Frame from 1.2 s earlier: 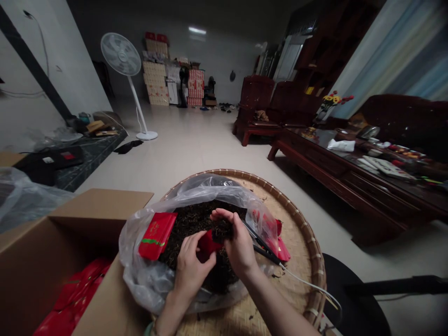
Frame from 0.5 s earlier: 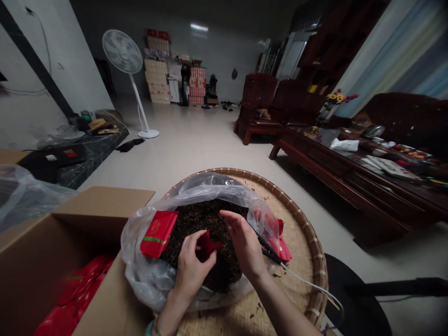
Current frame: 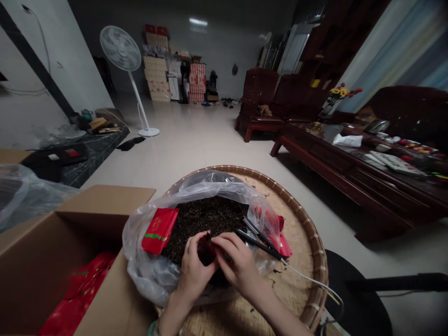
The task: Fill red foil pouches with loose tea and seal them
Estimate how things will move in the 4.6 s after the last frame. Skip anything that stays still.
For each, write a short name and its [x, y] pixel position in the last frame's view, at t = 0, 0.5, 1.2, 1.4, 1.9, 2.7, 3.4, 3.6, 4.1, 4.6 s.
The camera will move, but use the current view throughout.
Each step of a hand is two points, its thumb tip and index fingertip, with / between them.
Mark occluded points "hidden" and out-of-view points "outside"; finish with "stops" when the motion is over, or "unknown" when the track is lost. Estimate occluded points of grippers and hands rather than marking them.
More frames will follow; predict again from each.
red foil pouch: [209, 246] [213, 245] [218, 255] [218, 252] [216, 251] [216, 259] [218, 259] [221, 264] stops
black handheld heat sealer: [260, 240] [260, 240] [260, 240] [260, 240] [260, 240] [260, 240] [251, 241] [243, 245] [242, 241] [243, 240]
left hand: [213, 251]/[205, 233] [208, 250]/[212, 234] [220, 246]/[218, 236] [228, 265]/[224, 250] [219, 273]/[222, 252] [231, 254]/[226, 247] [233, 258]/[229, 251] [236, 266]/[233, 258] [236, 264]/[232, 260] [238, 262]/[232, 258]
right hand: [219, 251]/[209, 240] [220, 250]/[215, 241] [222, 233]/[226, 235] [222, 232]/[227, 233] [223, 232]/[226, 235] [232, 234]/[230, 231] [243, 255]/[237, 231] [232, 259]/[225, 240] [232, 244]/[227, 235] [232, 246]/[227, 236]

